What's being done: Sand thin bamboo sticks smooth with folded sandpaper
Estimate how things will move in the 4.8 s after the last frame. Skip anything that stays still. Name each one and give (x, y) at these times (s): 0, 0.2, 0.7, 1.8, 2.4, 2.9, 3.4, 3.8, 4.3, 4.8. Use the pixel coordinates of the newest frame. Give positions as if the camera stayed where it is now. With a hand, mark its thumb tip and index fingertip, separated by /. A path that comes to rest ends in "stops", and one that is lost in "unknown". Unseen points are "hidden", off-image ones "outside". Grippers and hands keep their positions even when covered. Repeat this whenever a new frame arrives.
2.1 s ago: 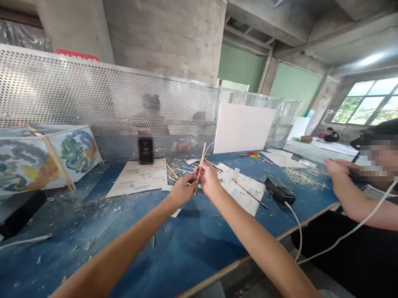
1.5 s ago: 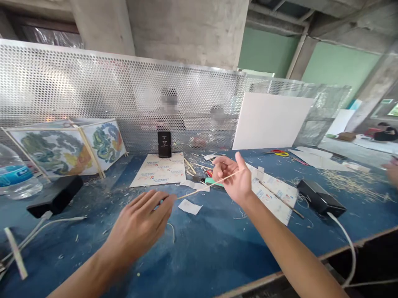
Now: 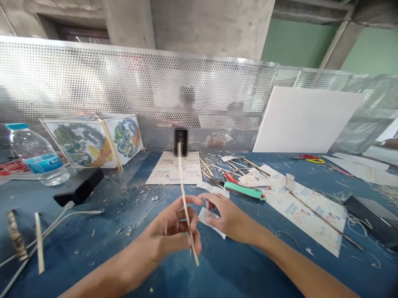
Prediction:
long thin bamboo stick: (185, 207) (186, 208) (194, 243) (196, 250) (196, 245) (201, 238) (198, 241) (200, 240) (197, 244) (185, 243)
folded sandpaper piece: (211, 222) (217, 218) (222, 230) (220, 217) (225, 204) (233, 198) (229, 198) (231, 194) (212, 227) (221, 240)
left hand: (196, 238)/(201, 204) (188, 239)/(194, 220) (203, 230)/(209, 239) (206, 234)/(210, 252) (199, 222)/(214, 234) (205, 234)/(209, 252) (207, 232)/(213, 247) (207, 236)/(213, 251) (205, 227)/(209, 244) (198, 218)/(201, 227)
right hand: (208, 217)/(198, 202) (205, 208)/(201, 205) (204, 210)/(201, 222) (210, 200)/(214, 217) (216, 192)/(218, 206) (225, 183)/(225, 192) (220, 186)/(227, 208) (224, 181)/(227, 202) (204, 212)/(210, 238) (207, 210)/(206, 221)

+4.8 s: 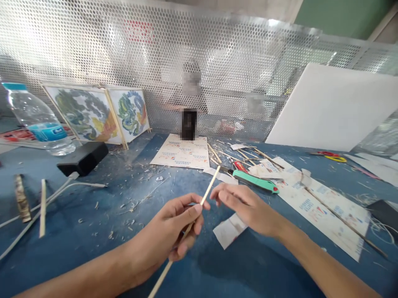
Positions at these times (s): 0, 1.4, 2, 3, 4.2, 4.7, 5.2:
long thin bamboo stick: (188, 228) (202, 225) (183, 223) (179, 229) hidden hidden (192, 197)
folded sandpaper piece: (230, 230) (217, 211) (232, 214) stops
long bamboo strip: hidden hidden hidden (296, 124) (233, 187) stops
small white paper scrap: (237, 147) (237, 147) (237, 147) (237, 147) (247, 137) stops
thin pale bamboo piece: hidden hidden hidden hidden hidden (249, 135) (266, 143)
left hand: (205, 204)/(207, 213) (212, 209)/(208, 224) (204, 201)/(197, 214) (198, 202)/(199, 219) unknown
right hand: (215, 197)/(212, 207) (212, 191)/(215, 221) (253, 160)/(255, 157) (281, 146)/(276, 148) (245, 139)/(246, 135) (252, 143)/(251, 142) (275, 153)/(269, 153)

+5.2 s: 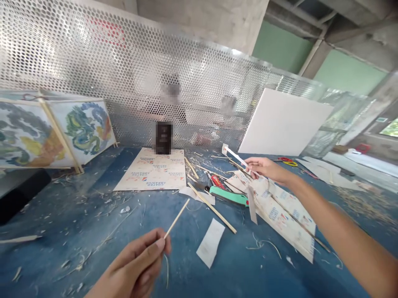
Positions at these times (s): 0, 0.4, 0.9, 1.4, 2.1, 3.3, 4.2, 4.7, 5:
long thin bamboo stick: (163, 242) (154, 252) (159, 231) (154, 238) (148, 246) (173, 285) (179, 288) (171, 297) (174, 294)
folded sandpaper piece: (211, 243) (211, 243) (211, 243) (211, 243) (211, 243) (210, 242) (210, 227) (197, 247) (205, 233)
thin pale bamboo piece: (239, 159) (241, 170) (235, 166) hidden hidden hidden hidden hidden hidden
short bamboo stick: hidden hidden hidden hidden (226, 151) (221, 170) stops
left hand: (171, 235)/(169, 251) (169, 232)/(167, 248) (165, 225)/(165, 243) unknown
right hand: (247, 168)/(242, 167) (250, 176)/(250, 176) (235, 165)/(235, 162) (224, 170)/(223, 166) (222, 149)/(223, 147) (195, 234)/(192, 242) (202, 235)/(213, 263) (192, 250)/(196, 268) (198, 234)/(201, 254)

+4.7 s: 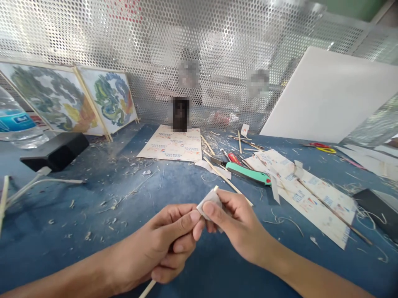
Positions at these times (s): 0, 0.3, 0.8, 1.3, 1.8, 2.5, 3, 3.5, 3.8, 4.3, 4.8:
long thin bamboo stick: (185, 235) (187, 234) (193, 227) (193, 230) (192, 225) (190, 224) (187, 228) (185, 226) (184, 225) (188, 233) (190, 235)
folded sandpaper piece: (210, 205) (218, 195) (239, 182) (241, 180) (237, 179) (215, 205) (233, 184) (225, 198) (238, 188) (237, 188) (235, 186)
left hand: (203, 207)/(197, 232) (203, 210)/(200, 234) (208, 217)/(206, 239) (209, 220)/(207, 243) (207, 214)/(206, 233) (207, 215)/(202, 235) (206, 216)/(204, 235) (197, 209)/(199, 231) (201, 217)/(200, 230) (204, 223)/(208, 239) (200, 226)/(205, 252)
right hand: (205, 200)/(208, 218) (212, 189)/(214, 208) (233, 174)/(230, 193) (232, 175)/(234, 197) (232, 168)/(233, 191) (210, 197)/(214, 222) (223, 175)/(227, 202) (216, 187)/(207, 201) (231, 172)/(232, 195) (228, 177)/(233, 206) (228, 170)/(232, 198)

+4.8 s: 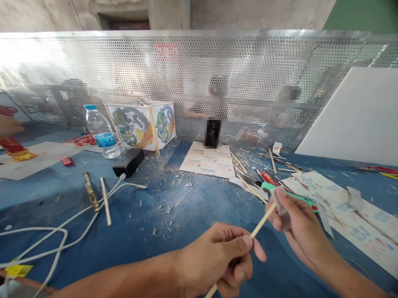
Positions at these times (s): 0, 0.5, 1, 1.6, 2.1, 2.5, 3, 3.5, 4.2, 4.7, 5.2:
long thin bamboo stick: (246, 243) (241, 242) (239, 246) (243, 240) (246, 239) (249, 235) (248, 237) (239, 227) (247, 236) (250, 235) (239, 224)
folded sandpaper piece: (281, 206) (267, 214) (255, 221) (258, 225) (284, 203) (278, 209) (275, 202) (280, 198) (264, 209) (261, 219) (258, 209)
left hand: (255, 237)/(264, 261) (251, 229)/(252, 247) (250, 224)/(250, 243) (255, 224)/(250, 247) (250, 231)/(254, 252) (253, 230)/(251, 251) (252, 228)/(250, 249) (241, 216)/(245, 233) (252, 229)/(250, 246) (254, 236)/(249, 250) (242, 224)/(240, 235)
right hand: (275, 189)/(280, 218) (259, 205)/(264, 232) (258, 208)/(264, 239) (256, 216)/(258, 248) (278, 192)/(281, 214) (273, 200)/(275, 226) (271, 197)/(272, 223) (291, 184)/(265, 195) (263, 203)/(263, 216) (255, 218)/(256, 242) (255, 206)/(260, 231)

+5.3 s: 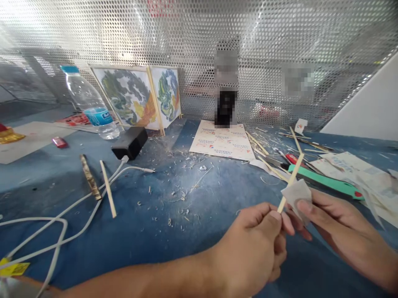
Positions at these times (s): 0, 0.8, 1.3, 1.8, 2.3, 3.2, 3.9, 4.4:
long thin bamboo stick: (279, 214) (262, 213) (298, 234) (307, 218) (312, 216) (327, 229) (329, 229) (330, 228)
folded sandpaper piece: (298, 198) (295, 218) (348, 184) (366, 185) (351, 179) (334, 199) (331, 201) (330, 203)
left hand: (279, 211)/(288, 229) (272, 202)/(273, 215) (308, 228)/(316, 257) (302, 222)/(321, 235) (317, 229)/(319, 212) (334, 242)/(353, 235) (348, 264)/(335, 207) (350, 266)/(325, 199)
right hand: (295, 203)/(293, 228) (295, 220)/(280, 209) (349, 171)/(321, 187) (366, 175)/(337, 191) (353, 165)/(345, 196) (333, 196)/(341, 238) (333, 200)/(332, 238) (329, 201)/(327, 242)

